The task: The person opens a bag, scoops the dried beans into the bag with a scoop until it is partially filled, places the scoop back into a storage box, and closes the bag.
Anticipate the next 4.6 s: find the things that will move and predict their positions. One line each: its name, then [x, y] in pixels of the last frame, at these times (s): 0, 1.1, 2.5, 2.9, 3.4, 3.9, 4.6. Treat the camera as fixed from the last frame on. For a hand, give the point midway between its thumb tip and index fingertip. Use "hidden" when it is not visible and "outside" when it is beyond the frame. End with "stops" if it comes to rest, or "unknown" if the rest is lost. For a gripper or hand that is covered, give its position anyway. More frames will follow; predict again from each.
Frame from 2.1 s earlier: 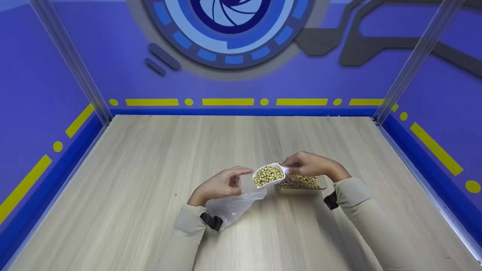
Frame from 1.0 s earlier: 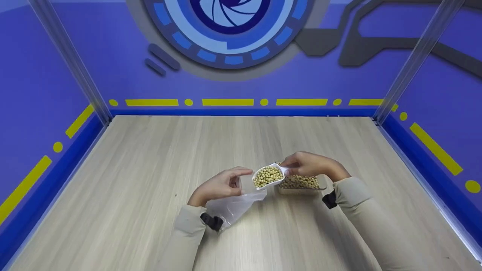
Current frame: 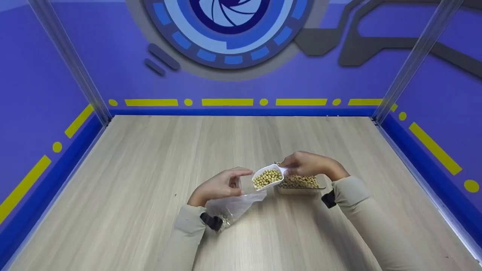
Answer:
white plastic scoop: [268, 176] [268, 176] [267, 177] [267, 177] [267, 177] [270, 174] [282, 168]
right hand: [285, 177] [285, 176] [285, 176] [284, 176] [284, 176] [286, 175] [297, 169]

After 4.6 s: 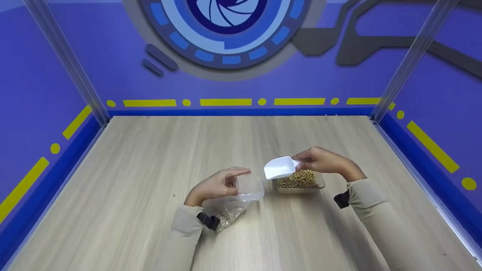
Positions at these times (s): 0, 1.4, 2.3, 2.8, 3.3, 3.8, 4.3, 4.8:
white plastic scoop: [280, 167] [312, 163] [315, 163] [314, 164] [312, 167] [309, 170] stops
right hand: [295, 169] [327, 163] [329, 163] [328, 164] [324, 167] [320, 170] stops

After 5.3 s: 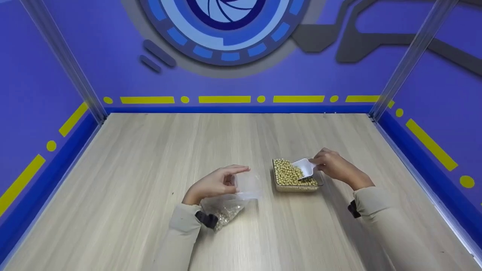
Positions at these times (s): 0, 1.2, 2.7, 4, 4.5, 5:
right hand: [315, 167] [307, 174] stops

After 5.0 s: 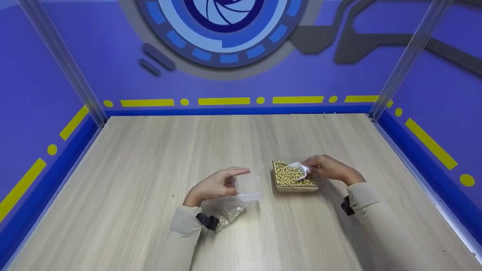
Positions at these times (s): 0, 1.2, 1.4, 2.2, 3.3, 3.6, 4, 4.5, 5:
white plastic scoop: [297, 171] [294, 172] [294, 171] [295, 170] [296, 166] [296, 164] [293, 162] [285, 164] [276, 169]
right hand: [306, 172] [306, 170] [306, 169] [307, 169] [309, 166] [309, 164] [307, 162] [299, 163] [289, 168]

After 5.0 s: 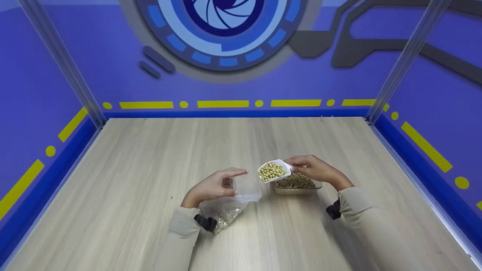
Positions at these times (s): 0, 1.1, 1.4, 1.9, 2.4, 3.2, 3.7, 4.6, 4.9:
white plastic scoop: [274, 171] [262, 176] stops
right hand: [288, 170] [277, 174] stops

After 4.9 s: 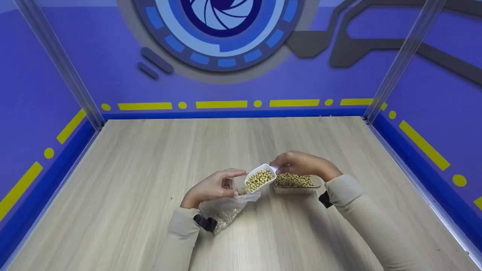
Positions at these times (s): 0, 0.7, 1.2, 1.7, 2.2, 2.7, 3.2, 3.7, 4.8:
white plastic scoop: [261, 178] [261, 178] [260, 178] [260, 177] [260, 177] [261, 176] [261, 176] [264, 174] [293, 165]
right hand: [276, 175] [276, 175] [276, 175] [276, 174] [277, 174] [276, 173] [278, 171] [279, 170] [308, 162]

